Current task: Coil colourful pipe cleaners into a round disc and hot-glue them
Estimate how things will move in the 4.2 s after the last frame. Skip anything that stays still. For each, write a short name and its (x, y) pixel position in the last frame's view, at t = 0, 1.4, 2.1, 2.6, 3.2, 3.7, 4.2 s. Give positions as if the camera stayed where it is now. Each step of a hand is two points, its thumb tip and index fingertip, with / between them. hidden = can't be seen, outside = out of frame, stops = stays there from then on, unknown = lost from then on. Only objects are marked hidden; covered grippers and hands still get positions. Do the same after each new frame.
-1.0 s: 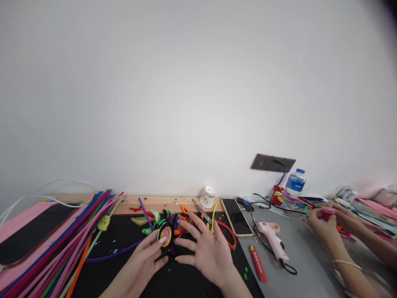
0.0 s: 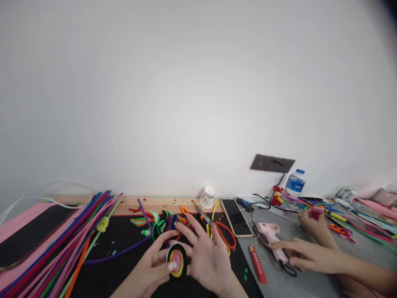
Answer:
coiled multicolour pipe cleaner disc: (176, 261) (197, 227) (199, 226) (208, 220) (204, 222) (174, 260) (201, 223)
left hand: (176, 258)/(179, 233) (169, 241)/(169, 233) (163, 234)/(162, 244) (156, 229)/(153, 241) (169, 239)/(167, 248) (183, 287)/(188, 255) (170, 241)/(167, 259)
right hand: (213, 222)/(190, 215) (200, 225)/(203, 233) (201, 225)/(204, 233) (210, 221)/(211, 228) (207, 222)/(208, 224) (177, 259)/(176, 259) (202, 226)/(204, 232)

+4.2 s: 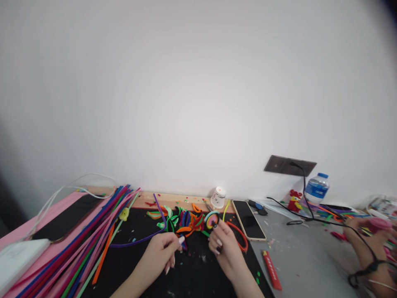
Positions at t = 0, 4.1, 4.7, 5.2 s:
bundle of long colourful pipe cleaners: (89, 242) hidden (82, 261) (83, 261)
right hand: (214, 224)/(215, 230) (217, 228)/(226, 230) stops

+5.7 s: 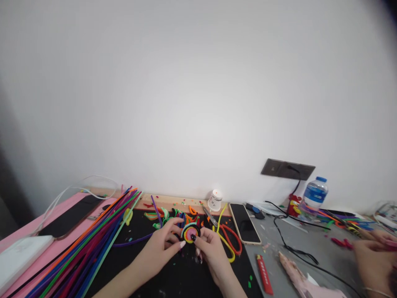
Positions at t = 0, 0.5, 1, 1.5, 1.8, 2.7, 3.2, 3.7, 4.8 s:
coiled multicolour pipe cleaner disc: (190, 234) (185, 243) (183, 246) (179, 238) (177, 236) (175, 238) (178, 244) (181, 249) (182, 250)
pink hot glue gun: (305, 283) (305, 283) (305, 283) (305, 283) (305, 283) (264, 257) (246, 246) (212, 237) (212, 238)
left hand: (183, 243)/(185, 224) (183, 257)/(188, 233) (184, 259)/(188, 234) (182, 245)/(180, 228) (181, 241)/(177, 224) (178, 234)/(177, 227) (180, 239)/(180, 232) (179, 241)/(183, 236) (179, 241)/(182, 237)
right hand: (193, 234)/(200, 243) (186, 244)/(194, 249) (184, 244)/(194, 251) (203, 225)/(206, 236) (248, 228)/(245, 229) unknown

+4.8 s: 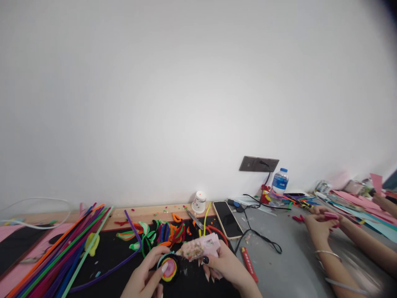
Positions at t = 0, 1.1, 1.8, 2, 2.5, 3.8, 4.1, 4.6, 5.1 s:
coiled multicolour pipe cleaner disc: (168, 268) (166, 265) (170, 271) (170, 272) (170, 271) (165, 264) stops
right hand: (202, 257)/(203, 258) (203, 258)/(205, 261) (204, 261)/(206, 265) (205, 260)/(205, 263) (204, 260)/(206, 264) (204, 266)/(207, 269) (204, 265)/(206, 265) (202, 265)/(204, 264) (201, 262)/(204, 264)

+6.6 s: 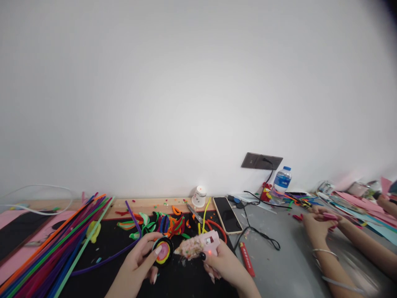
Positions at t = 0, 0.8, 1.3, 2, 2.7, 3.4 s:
coiled multicolour pipe cleaner disc: (163, 251) (166, 260) (167, 262) (167, 262) (163, 253) (163, 252)
left hand: (161, 244)/(161, 238) (165, 250)/(167, 244) (165, 252)/(168, 247) (165, 255)/(168, 249) (162, 246)/(162, 240) (162, 245)/(162, 239)

